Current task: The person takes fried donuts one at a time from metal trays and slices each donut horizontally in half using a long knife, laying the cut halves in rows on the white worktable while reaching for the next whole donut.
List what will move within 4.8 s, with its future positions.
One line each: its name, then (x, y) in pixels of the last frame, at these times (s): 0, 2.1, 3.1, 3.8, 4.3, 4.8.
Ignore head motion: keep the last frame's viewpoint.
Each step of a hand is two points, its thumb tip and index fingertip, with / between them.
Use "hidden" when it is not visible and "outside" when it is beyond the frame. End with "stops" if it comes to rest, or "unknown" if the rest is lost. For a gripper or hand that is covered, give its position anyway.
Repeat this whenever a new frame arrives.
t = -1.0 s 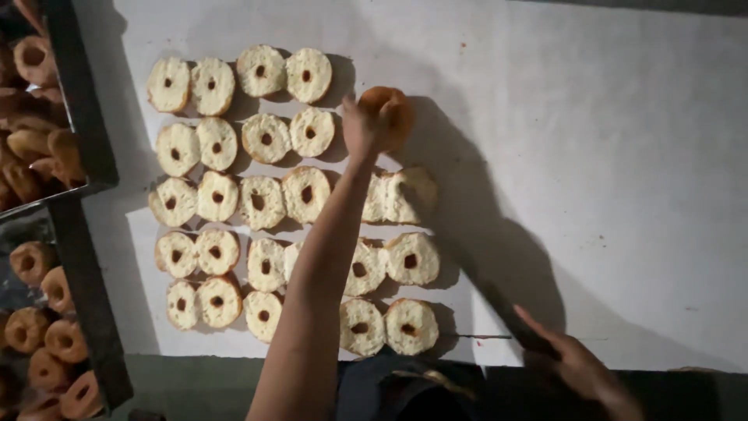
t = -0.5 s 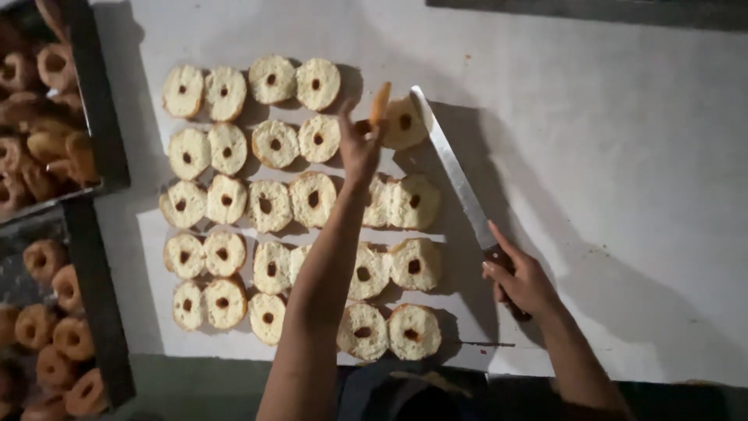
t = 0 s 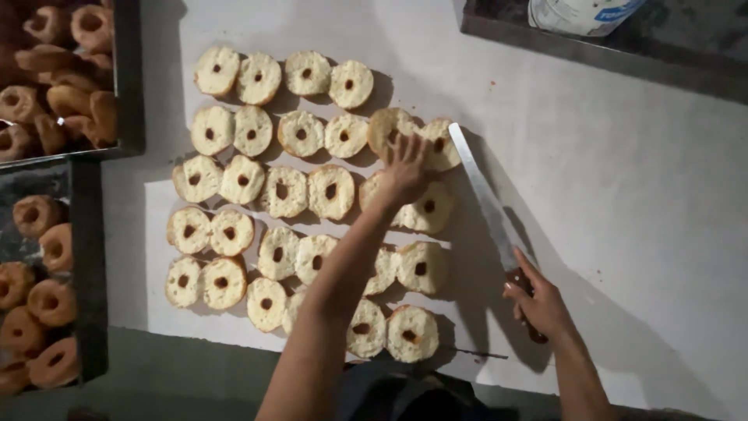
long knife: (493, 220) hidden (342, 140) (299, 216) (247, 156) (272, 169)
fried donut: hidden outside (327, 205) (280, 186) (294, 203) (317, 209)
left hand: (439, 176)/(429, 138) outside (269, 234)/(292, 197) (218, 190)/(239, 169) (241, 194)/(247, 171) (270, 197)/(278, 186)
right hand: (508, 287)/(516, 247) (391, 256)/(407, 211) (356, 278)/(381, 222) (348, 307)/(348, 261) (298, 281)/(308, 236) (327, 300)/(332, 257)

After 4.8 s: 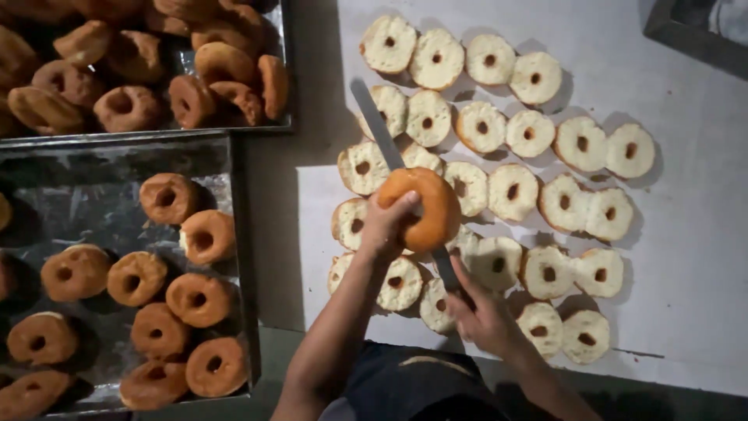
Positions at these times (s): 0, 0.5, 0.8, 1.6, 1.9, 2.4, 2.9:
long knife: (395, 161) (446, 244) (490, 240) (595, 192) (580, 182) (702, 165) outside
fried donut: (420, 208) (427, 197) (462, 168) (510, 82) (495, 92) (510, 79) (479, 79)
left hand: (410, 193)/(409, 181) (440, 187)/(444, 177) (487, 149)/(485, 145) (540, 102)/(536, 57) (495, 97)/(485, 57) (567, 99)/(569, 74) (596, 30)/(590, 11)
right hand: (451, 307)/(454, 261) (477, 326)/(478, 281) (507, 323)/(513, 280) (593, 264)/(612, 230) (587, 241)/(596, 208) (657, 238)/(681, 214) (661, 321)/(669, 318)

